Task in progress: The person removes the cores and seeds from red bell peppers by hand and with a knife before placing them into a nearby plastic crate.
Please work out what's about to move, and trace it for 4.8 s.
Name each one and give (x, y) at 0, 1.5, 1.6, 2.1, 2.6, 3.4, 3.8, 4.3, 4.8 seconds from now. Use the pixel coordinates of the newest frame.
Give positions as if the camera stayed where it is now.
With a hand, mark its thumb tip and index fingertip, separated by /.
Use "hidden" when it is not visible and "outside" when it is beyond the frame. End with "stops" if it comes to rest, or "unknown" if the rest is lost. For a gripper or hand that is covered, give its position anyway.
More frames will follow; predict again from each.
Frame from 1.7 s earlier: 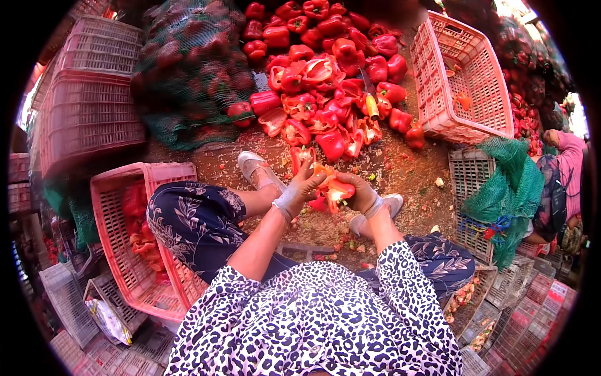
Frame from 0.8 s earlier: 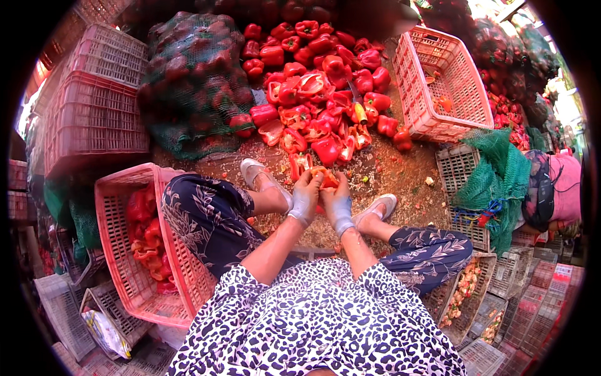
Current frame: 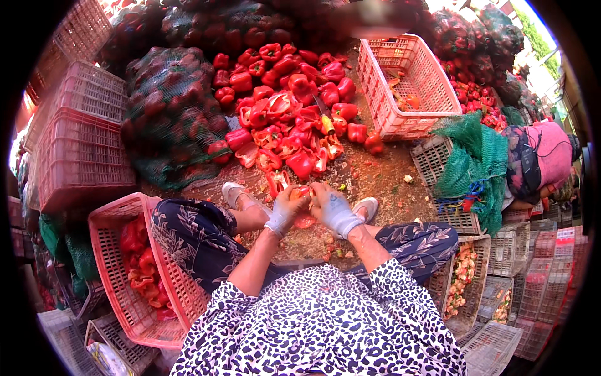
split red bell pepper: (300, 195) (270, 181) (254, 168) (144, 267) hidden hidden hidden hidden hidden
split red bell pepper: (277, 181) (277, 181) (277, 181) (276, 186) (278, 179) (285, 193) (235, 176) (140, 230) hidden
pale pepper core: hidden hidden hidden hidden hidden (291, 182) (334, 151) hidden hidden
left hand: (308, 196)/(305, 190) (262, 176)/(258, 172) (243, 168)/(239, 163) (151, 274)/(132, 267) (228, 195)/(207, 163) (289, 204)/(286, 183) (237, 179)/(224, 152) (135, 225)/(121, 214) (276, 187)/(278, 184)
right hand: (315, 205)/(314, 185) (384, 186)/(394, 180) (322, 200)/(340, 190) (278, 186)/(276, 171) (286, 178)/(288, 164) (293, 191)/(294, 175) (333, 151)/(331, 149) (445, 166)/(447, 159) (290, 149)/(290, 138)

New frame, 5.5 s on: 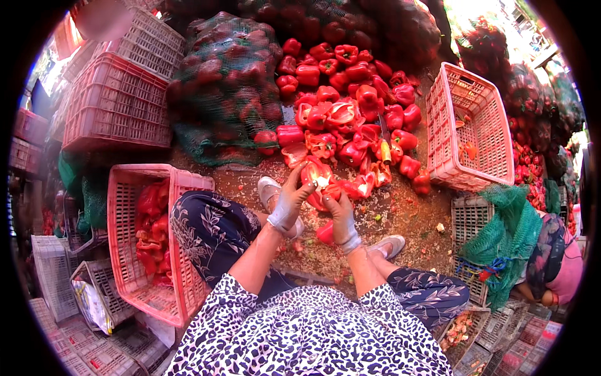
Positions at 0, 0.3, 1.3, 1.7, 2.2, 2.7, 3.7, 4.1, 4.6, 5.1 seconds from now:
split red bell pepper: (319, 183) (316, 198) (315, 198) (321, 212) (145, 226) hidden hidden hidden hidden hidden
pale pepper core: hidden hidden hidden (328, 193) (300, 204) (339, 216) hidden hidden hidden hidden
left hand: (314, 184)/(306, 163) (309, 187)/(310, 173) (314, 192)/(313, 184) (313, 189)/(313, 185) (121, 208)/(99, 190) (320, 216)/(321, 208) (327, 215)/(328, 213) (330, 224)/(328, 220) (332, 226)/(332, 222) (335, 228)/(334, 225)
right hand: (326, 196)/(326, 187) (316, 211)/(332, 177) (314, 209)/(323, 196) (322, 203)/(327, 184) (306, 209)/(305, 187) (335, 223)/(347, 218) (357, 133)/(374, 131) (366, 126)/(369, 122) (350, 122)/(360, 121) (349, 108)/(355, 107)

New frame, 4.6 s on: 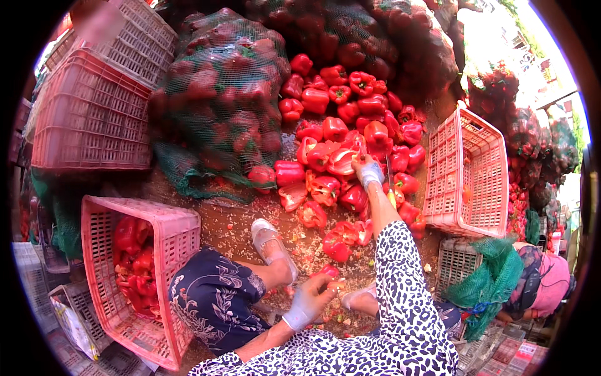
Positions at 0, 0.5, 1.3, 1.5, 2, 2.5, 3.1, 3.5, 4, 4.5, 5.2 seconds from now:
large split red bell pepper: (346, 160) (349, 156) (356, 152) (352, 153) (357, 178) (360, 217) (330, 279) (332, 300) (328, 312) (333, 299) (330, 290)
left hand: (336, 289)/(334, 283) (338, 293)/(337, 287) (335, 288)/(336, 283) (333, 289)/(333, 283) (332, 287)/(331, 282) (318, 252)/(318, 245) (311, 259)/(318, 242) (316, 271)/(322, 250) (327, 291)/(337, 263) (331, 284)/(333, 260) (325, 269)/(329, 257)
right hand: (356, 162)/(365, 160) (363, 154)/(369, 152) (311, 163)/(328, 148) (351, 153)/(371, 146) (358, 186)/(363, 181) (368, 225)/(375, 214) (338, 277)/(350, 260) (334, 300)/(371, 281) (345, 289)/(339, 275) (353, 284)/(349, 266) (346, 247)/(359, 236)

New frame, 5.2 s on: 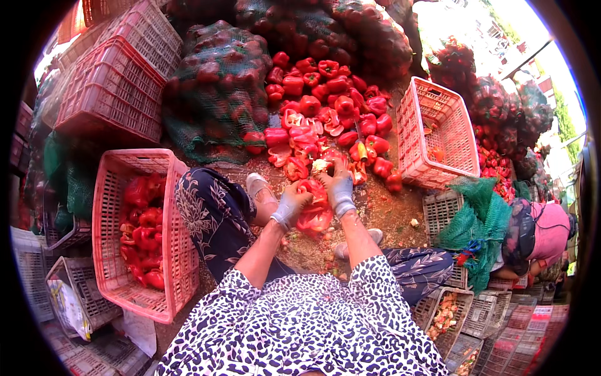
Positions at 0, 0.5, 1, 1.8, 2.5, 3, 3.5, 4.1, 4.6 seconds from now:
large split red bell pepper: (313, 203) (83, 163) (139, 229) (154, 231) hidden hidden hidden hidden hidden
split red bell pepper: (319, 193) (319, 193) (319, 193) (319, 193) (311, 199) (301, 194) (311, 206) (302, 197) (297, 174)
pale pepper core: (321, 166) (396, 173) (410, 191) hidden hidden hidden hidden hidden hidden
pale pepper core: hidden hidden hidden hidden hidden hidden hidden (303, 185) (347, 145)
left hand: (307, 192)/(309, 183) (96, 171)/(77, 158) (152, 240)/(146, 225) (286, 160)/(292, 145) (293, 194)/(283, 192) (305, 192)/(293, 178) (314, 204)/(314, 187) (304, 195)/(300, 185) (281, 169)/(281, 154)
right hand: (322, 173)/(331, 164) (388, 176)/(397, 169) (407, 192)/(415, 186) (474, 284)/(483, 285) (311, 210)/(318, 201) (298, 216)/(305, 197) (321, 208)/(319, 193) (307, 195)/(312, 182) (340, 151)/(345, 143)

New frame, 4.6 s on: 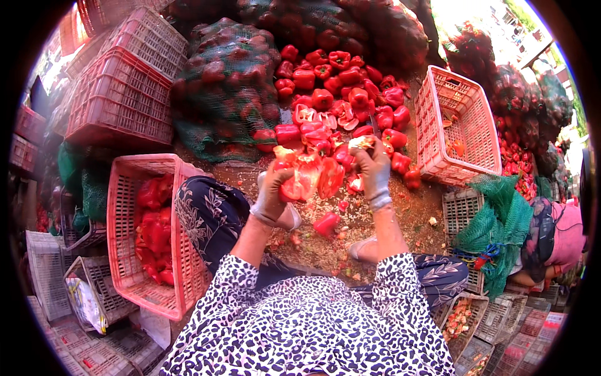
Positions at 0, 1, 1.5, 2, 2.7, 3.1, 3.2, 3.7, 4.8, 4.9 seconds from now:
split red bell pepper: (316, 134) (316, 134) (316, 134) (320, 129) (286, 147) (291, 165) (300, 168) (314, 184) (133, 178) (153, 187)
left hand: (289, 170)/(290, 153) (187, 145)/(193, 127) (274, 149)/(283, 143) (295, 162)/(301, 160) (287, 156)/(271, 130) (292, 153)/(292, 148) (303, 160)/(298, 152) (311, 163)/(308, 161) (134, 180)/(119, 169) (148, 181)/(130, 166)
right hand: (354, 150)/(360, 141) (483, 300)/(490, 302) (340, 166)/(351, 151) (317, 132)/(321, 120) (297, 130)/(287, 140) (305, 168)/(298, 137) (315, 172)/(301, 144) (317, 176)/(314, 160) (498, 313)/(495, 305) (503, 292)/(502, 283)

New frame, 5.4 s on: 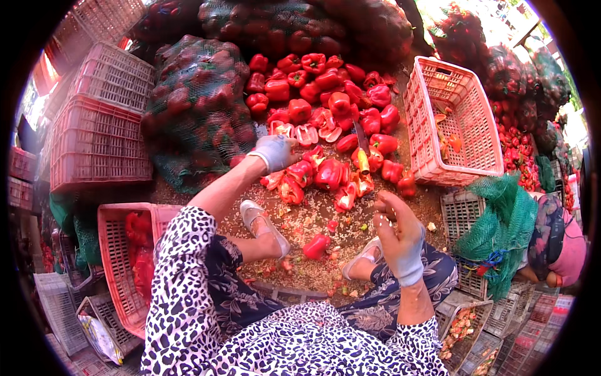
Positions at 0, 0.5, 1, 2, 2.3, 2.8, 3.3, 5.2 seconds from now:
split red bell pepper: (281, 132) (296, 161) (345, 177) (322, 216) (318, 219) (319, 220) (319, 213) (141, 213)
left hand: (300, 157)/(294, 146) (309, 157)/(308, 157) (332, 177)/(331, 163) (327, 211)/(319, 203) (313, 206)/(315, 198) (323, 217)/(321, 207) (321, 208)/(318, 201) (291, 240)/(293, 231)
right hand: (379, 220)/(387, 193) (380, 244)/(386, 218) (367, 201)/(365, 196) (329, 223)/(337, 205) (329, 222)/(341, 210) (326, 237)/(334, 205) (325, 225)/(334, 205) (128, 256)/(125, 202)

